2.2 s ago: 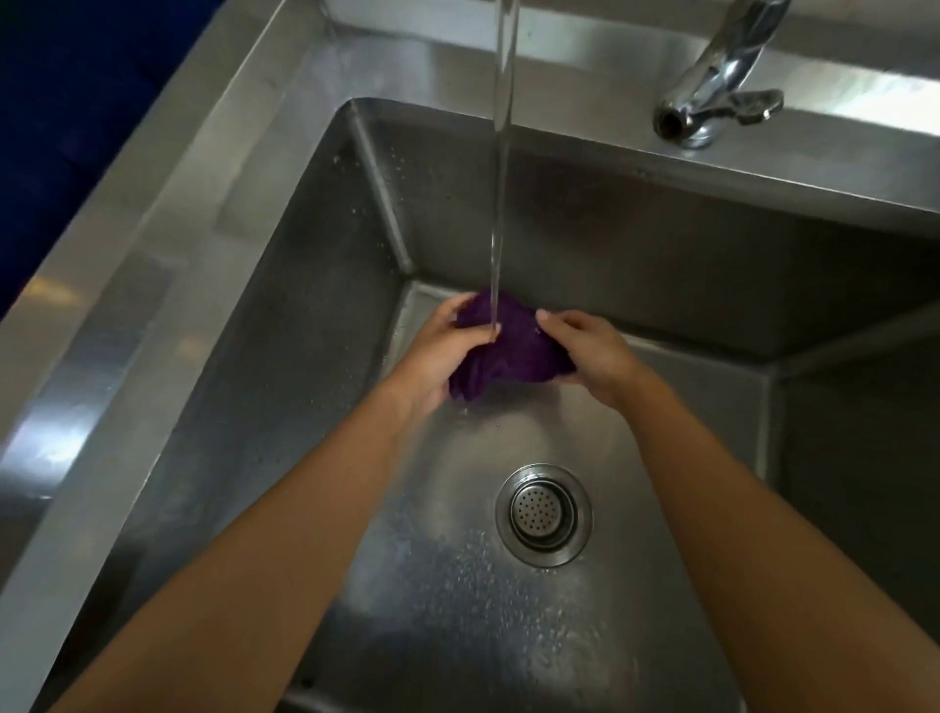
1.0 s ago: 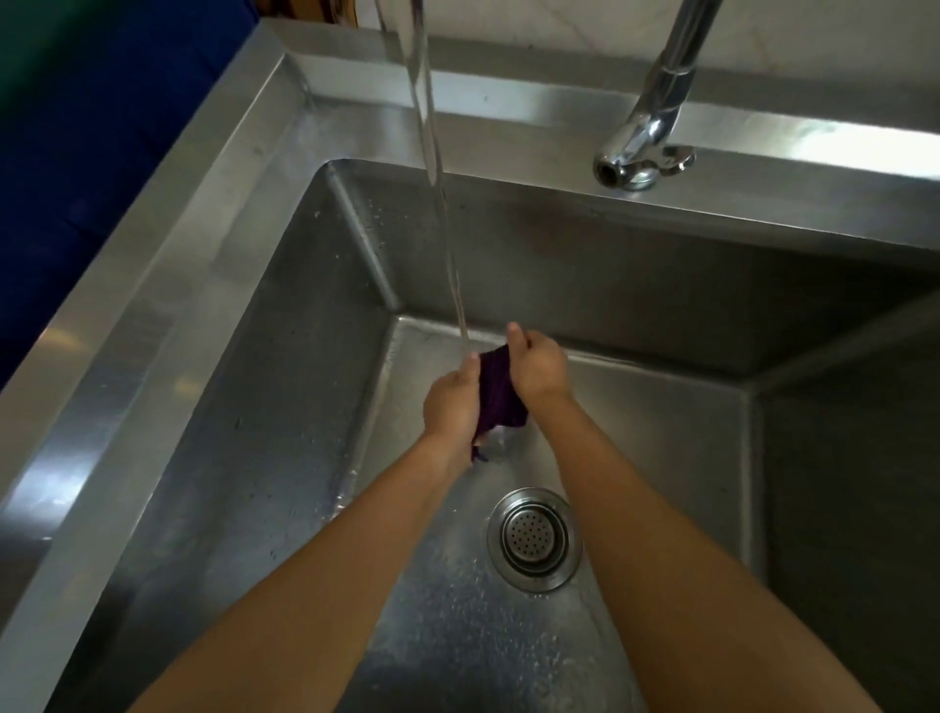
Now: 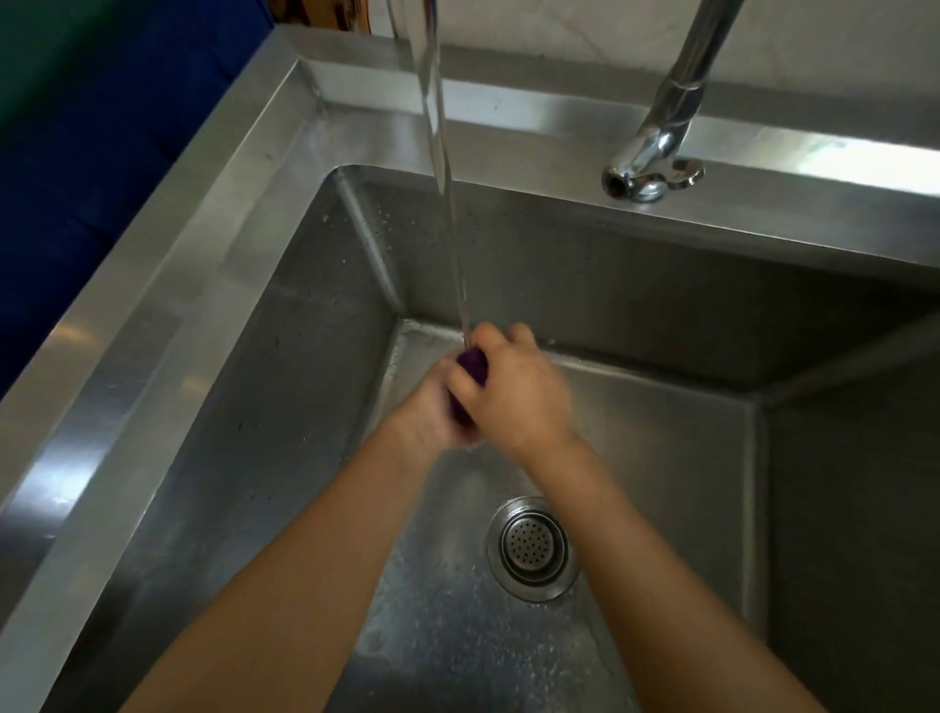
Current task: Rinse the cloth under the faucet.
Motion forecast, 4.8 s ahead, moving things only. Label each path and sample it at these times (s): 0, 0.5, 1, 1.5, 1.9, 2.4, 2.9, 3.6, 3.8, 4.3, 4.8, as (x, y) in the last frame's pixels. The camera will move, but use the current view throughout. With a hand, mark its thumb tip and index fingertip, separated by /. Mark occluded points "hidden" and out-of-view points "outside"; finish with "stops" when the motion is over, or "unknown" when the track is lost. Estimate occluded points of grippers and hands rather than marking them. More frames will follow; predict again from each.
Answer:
purple cloth: (470, 376) (480, 397) (457, 388) (474, 360) (488, 375) (486, 379) (489, 365) (465, 377) (480, 384) (470, 381) (480, 379)
left hand: (483, 342)/(506, 366) (468, 367)/(472, 378) (468, 337)/(494, 367) (457, 342)/(481, 363) (468, 328)/(479, 350) (472, 326)/(483, 352) (473, 318)/(491, 355) (463, 308)/(483, 344) (462, 322)/(482, 360) (461, 311)/(477, 345) (449, 324)/(468, 349)
right hand: (444, 359)/(468, 344) (513, 344)/(526, 365) (449, 368)/(448, 348) (451, 333)/(478, 343) (511, 321)/(509, 353) (481, 353)/(483, 355) (477, 339)/(487, 348) (481, 319)/(486, 340) (502, 306)/(496, 336) (496, 306)/(492, 335) (498, 303)/(522, 324)

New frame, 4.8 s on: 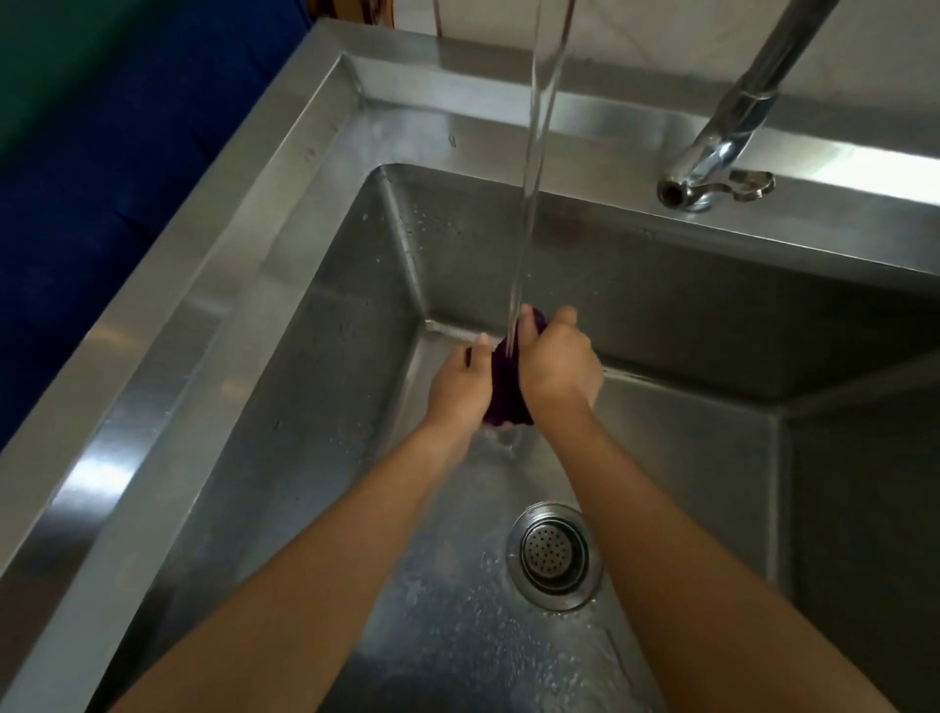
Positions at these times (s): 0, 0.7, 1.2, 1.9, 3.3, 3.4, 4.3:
purple cloth: (507, 382) (507, 393) (519, 427) (539, 375) (528, 356) (529, 358) (522, 387)
chrome faucet handle: (749, 185) (749, 185) (749, 185) (749, 185) (726, 163) (738, 172) (713, 209)
left hand: (478, 326)/(496, 352) (491, 323)/(535, 343) (487, 326)/(526, 368) (515, 328)/(537, 344) (510, 306)/(542, 325) (514, 306)/(536, 329) (507, 327)/(532, 349)
right hand: (529, 307)/(550, 328) (512, 334)/(505, 318) (519, 336)/(522, 361) (740, 191)/(680, 229) (718, 135)/(699, 209) (721, 147)/(698, 218) (734, 192)/(694, 244)

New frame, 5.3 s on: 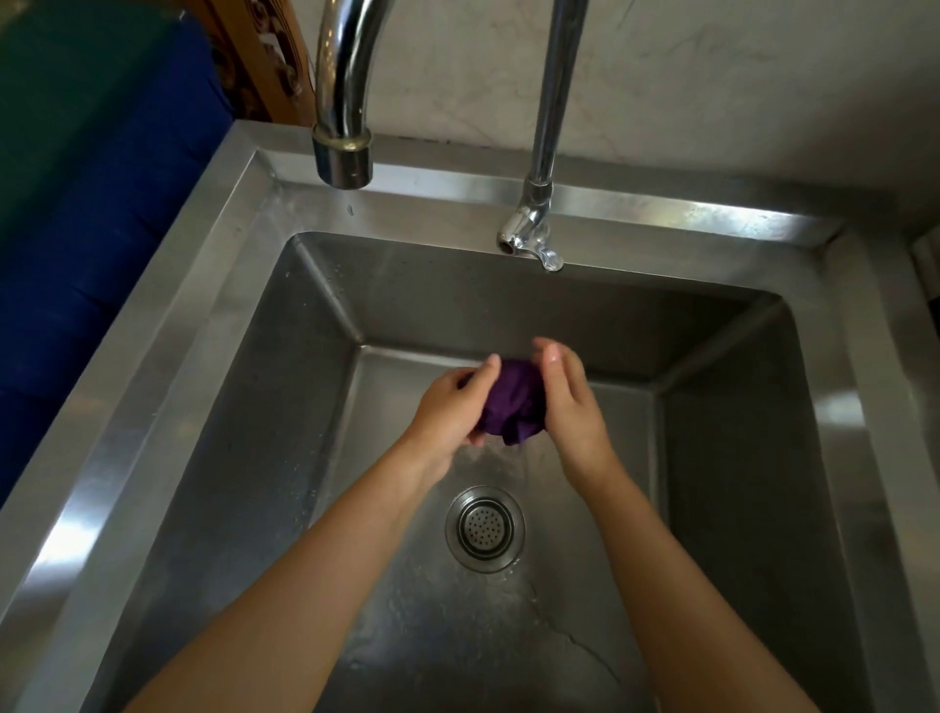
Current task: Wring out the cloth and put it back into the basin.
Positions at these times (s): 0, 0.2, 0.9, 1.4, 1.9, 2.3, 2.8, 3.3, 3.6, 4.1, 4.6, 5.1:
purple cloth: (513, 400) (501, 403) (499, 407) (482, 398) (496, 405) (509, 368) (481, 402) (484, 372) (487, 372) (507, 361) (500, 376) (486, 378)
left hand: (500, 351)/(510, 377) (487, 359)/(516, 379) (463, 362)/(490, 402) (453, 361)/(471, 378) (461, 351)/(491, 388) (487, 337)/(492, 367) (485, 365)/(502, 380) (454, 342)/(476, 366) (458, 316)/(468, 347) (491, 289)/(484, 322) (473, 321)/(468, 353) (477, 349)/(488, 370)
right hand: (536, 351)/(526, 344) (500, 382)/(503, 358) (510, 354)/(496, 382) (464, 408)/(484, 352) (508, 338)/(506, 369) (530, 339)/(524, 359) (448, 402)/(456, 349) (501, 317)/(486, 353) (498, 323)/(485, 361) (512, 335)/(503, 353) (505, 334)/(485, 358) (482, 348)/(500, 350)

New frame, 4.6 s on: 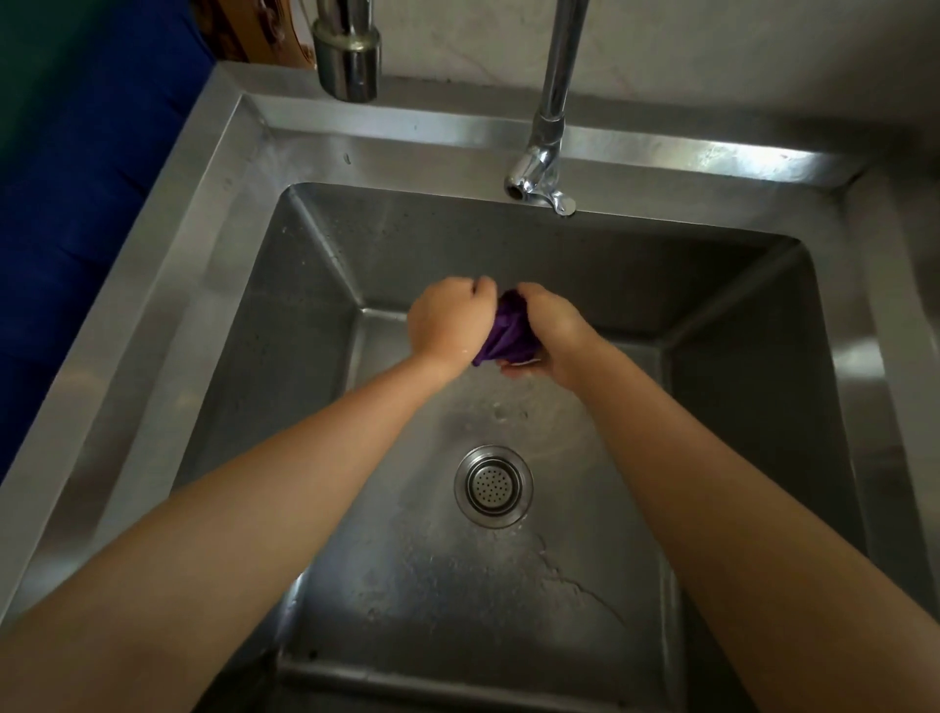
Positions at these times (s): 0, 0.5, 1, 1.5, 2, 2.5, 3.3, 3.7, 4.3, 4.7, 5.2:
purple cloth: (508, 329) (496, 329) (542, 334) (624, 339) (605, 482) outside hidden hidden hidden hidden outside
left hand: (479, 273)/(474, 307) (485, 301)/(498, 321) (505, 268)/(512, 332) (596, 257)/(586, 332) (618, 386)/(588, 417) outside unknown
right hand: (513, 285)/(493, 311) (494, 293)/(509, 300) (576, 287)/(558, 336) (671, 283)/(648, 340) (628, 434)/(603, 436) outside unknown

